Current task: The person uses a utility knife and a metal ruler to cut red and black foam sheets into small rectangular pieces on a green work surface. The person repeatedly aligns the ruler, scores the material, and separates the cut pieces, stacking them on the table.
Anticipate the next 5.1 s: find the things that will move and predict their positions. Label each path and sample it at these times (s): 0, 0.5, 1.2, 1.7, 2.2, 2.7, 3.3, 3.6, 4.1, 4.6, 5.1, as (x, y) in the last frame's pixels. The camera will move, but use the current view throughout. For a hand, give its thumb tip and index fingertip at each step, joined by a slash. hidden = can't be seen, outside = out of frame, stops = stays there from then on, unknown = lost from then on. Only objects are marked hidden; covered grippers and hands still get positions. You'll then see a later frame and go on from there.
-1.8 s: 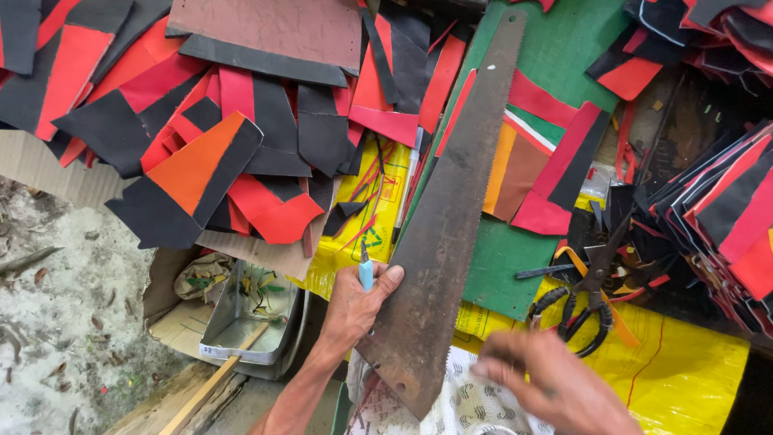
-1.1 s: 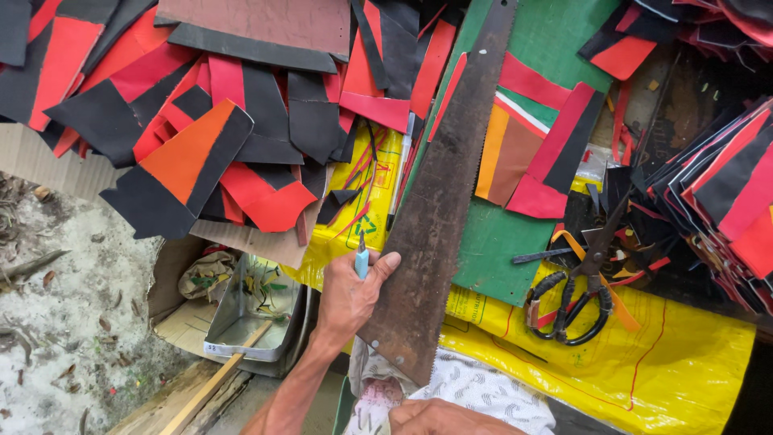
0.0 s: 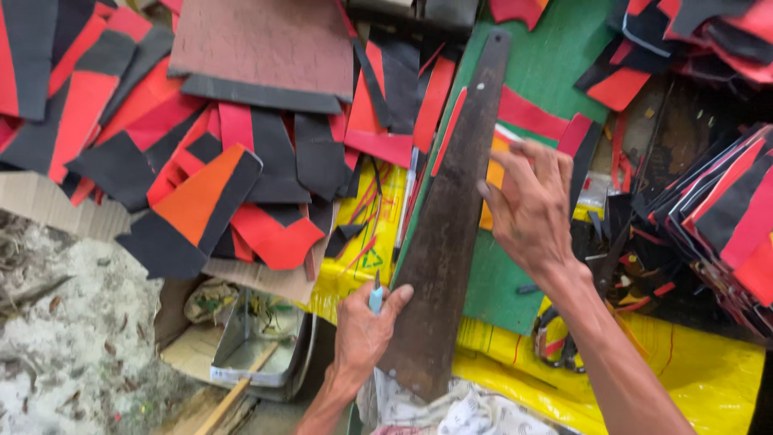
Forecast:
rusty saw blade used as a ruler: (444, 232) (444, 223) (442, 217) (438, 219) (441, 222) (439, 222) (441, 221) (439, 222) (444, 218) (439, 219) (437, 221)
light blue utility knife: (376, 300) (372, 303) (370, 301) (356, 310) (419, 155) (453, 105) (454, 112) (447, 134) (417, 217) (423, 172) (453, 106)
left hand: (406, 289)/(379, 313) (406, 292)/(381, 320) (406, 292)/(382, 317) (382, 299)/(372, 307) (420, 163)/(426, 147) (458, 104)/(462, 110) (459, 106)/(452, 128) (451, 131)/(441, 148) (419, 223)/(417, 224) (427, 177)/(435, 173) (456, 102)/(459, 127)
right hand: (483, 188)/(495, 156) (453, 164)/(470, 118) (441, 202)/(467, 112) (433, 214)/(467, 110) (438, 210)/(469, 107) (440, 208)/(467, 108) (442, 207)/(466, 111) (448, 209)/(463, 112) (436, 211)/(466, 108) stops

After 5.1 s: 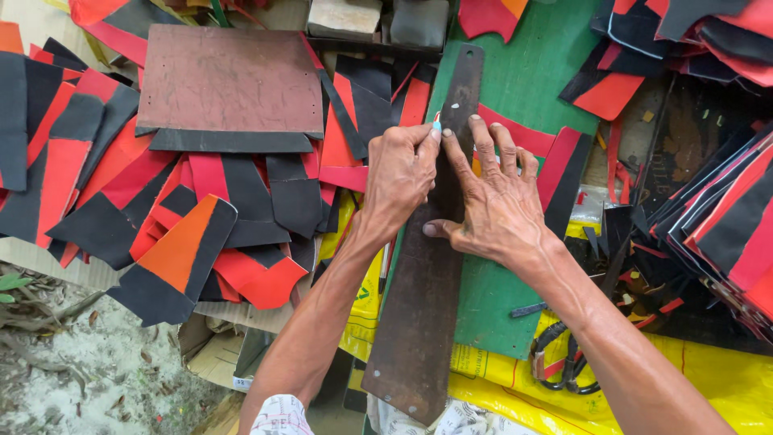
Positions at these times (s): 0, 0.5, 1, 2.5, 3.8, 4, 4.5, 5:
light blue utility knife: (435, 129) (434, 143) (399, 252) (433, 135) (422, 135) (421, 130) (392, 146) (413, 186)
left hand: (437, 126)/(444, 150) (435, 140)/(432, 155) (399, 261)/(401, 252) (435, 137)/(430, 157) (431, 145)/(419, 140) (433, 133)/(418, 140) (399, 148)/(401, 149) (413, 191)/(420, 182)
right hand: (430, 234)/(449, 132) (431, 233)/(447, 132) (430, 234)/(445, 133) (428, 234)/(445, 136) (429, 228)/(447, 130) (426, 231)/(445, 132) (426, 230)/(442, 133) (428, 223)/(437, 143)

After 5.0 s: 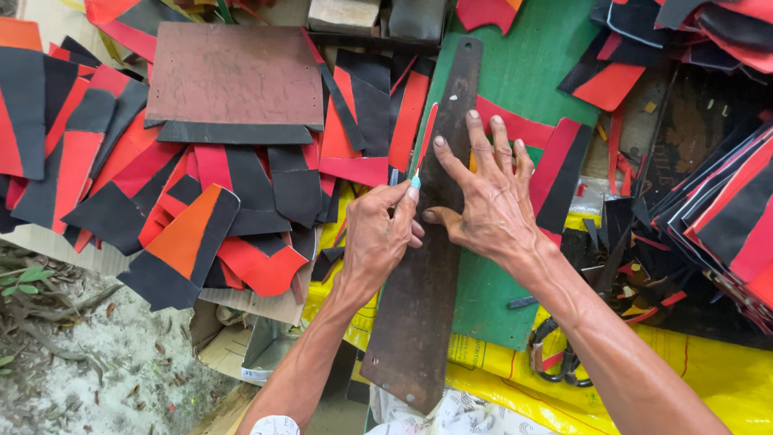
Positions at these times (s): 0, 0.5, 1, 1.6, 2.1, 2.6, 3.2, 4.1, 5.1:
rusty saw blade used as a ruler: (425, 239) (430, 244) (431, 237) (429, 240) (431, 242) (387, 206) (146, 161) (144, 168) (144, 168)
light blue utility knife: (414, 185) (416, 198) (392, 267) (414, 167) (341, 319) (297, 321) (114, 258) (220, 190) (220, 190)
thin red and black offcut sliver: (425, 143) (425, 143) (425, 143) (427, 143) (289, 142) stops
left hand: (414, 190)/(422, 181) (416, 199)/(414, 207) (389, 284)/(388, 287) (421, 173)/(408, 177) (368, 317)/(344, 328) (330, 328)/(324, 306) (151, 248)/(134, 241) (430, 223)/(424, 186) (398, 229)/(383, 200)
right hand: (430, 222)/(439, 143) (434, 223)/(442, 142) (431, 223)/(441, 144) (433, 217)/(442, 139) (430, 217)/(445, 137) (476, 174)/(479, 119) (457, 188)/(467, 132) (544, 190)/(560, 151) (534, 217)/(549, 180)

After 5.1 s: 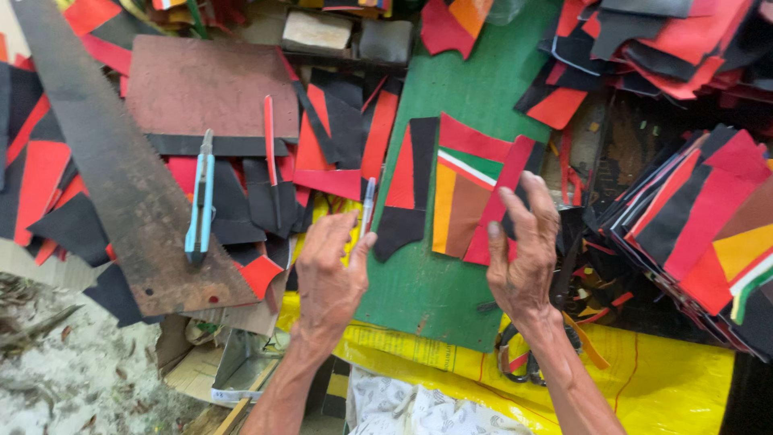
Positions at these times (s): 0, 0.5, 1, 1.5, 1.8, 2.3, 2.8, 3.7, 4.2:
left hand: (371, 239)/(356, 212) (385, 262)/(366, 234) (382, 263)/(367, 239) (382, 265)/(367, 239) (383, 266)/(368, 240) (384, 261)/(364, 236) (372, 249)/(367, 231) stops
right hand: (493, 225)/(503, 191) (431, 199)/(430, 166) (427, 209)/(425, 176) (425, 208)/(422, 172) (423, 208)/(419, 173) (425, 212)/(421, 176) stops

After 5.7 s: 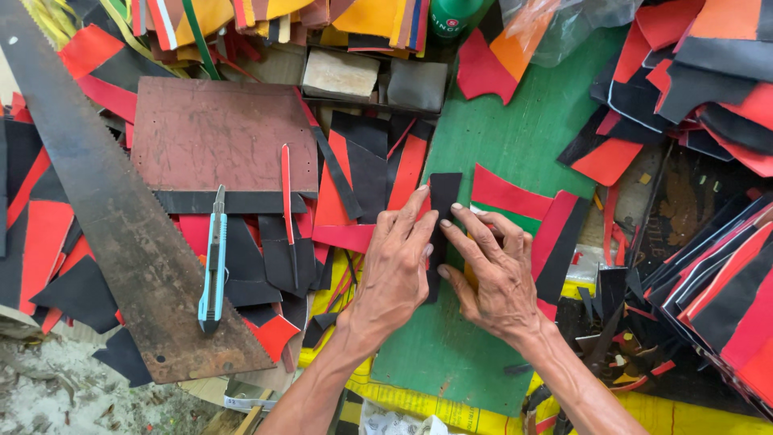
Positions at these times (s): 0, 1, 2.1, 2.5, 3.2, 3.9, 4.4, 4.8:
white ballpoint pen: (384, 253) (384, 253) (384, 253) (384, 253) (384, 253) (389, 226) (391, 227) (392, 232)
left hand: (419, 251)/(432, 211) (424, 244)/(429, 215) (426, 255)/(429, 202) (417, 258)/(435, 197) (372, 237)/(362, 223) (391, 239)/(381, 236) (396, 232)/(384, 228) (395, 230)/(388, 234)
right hand: (445, 272)/(446, 224) (447, 275)/(447, 222) (456, 262)/(445, 213) (453, 268)/(445, 207) (454, 262)/(442, 205) (452, 255)/(439, 201) (451, 251)/(440, 201) (452, 243)/(443, 204)

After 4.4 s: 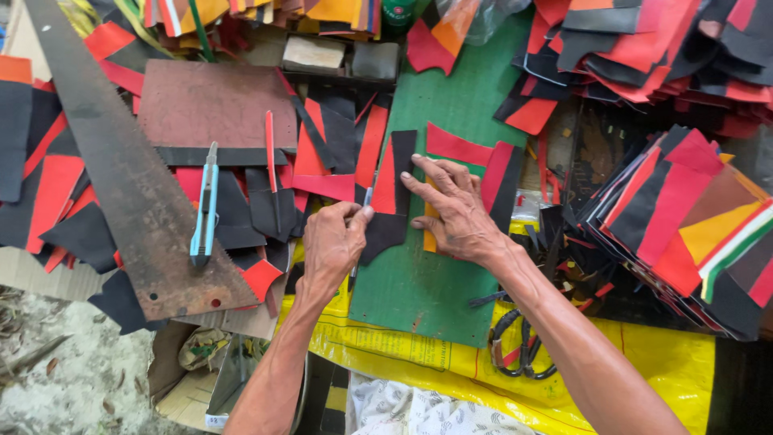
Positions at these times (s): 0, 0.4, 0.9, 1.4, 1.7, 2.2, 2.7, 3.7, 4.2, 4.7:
white ballpoint pen: (366, 205) (365, 203) (300, 224) (318, 274) (318, 274) (318, 274) (318, 274) (318, 274) (318, 274) hidden
red and black panel with pink band: (327, 149) (327, 149) (327, 149) (323, 159) (304, 146) (212, 154) stops
narrow black strip with red tip: (307, 121) (307, 121) (307, 121) (307, 121) (307, 121) (307, 121) (327, 73) (407, 232) (413, 226) (418, 216)
left hand: (370, 209)/(361, 212) (369, 205)/(364, 214) (307, 221)/(299, 228) (337, 186)/(294, 170) (270, 173)/(258, 170) (273, 150)/(262, 132) (305, 95)/(299, 94) (398, 223)/(395, 227) (419, 228)/(402, 238) (427, 157)/(412, 157)
right hand: (418, 229)/(403, 179) (417, 215)/(404, 176) (412, 215)/(398, 178) (414, 219)/(400, 182) (416, 218)/(402, 181) (418, 216)/(403, 178) (420, 214)/(407, 175) (420, 213)/(409, 175) (438, 195)/(427, 165) (434, 203)/(425, 166)

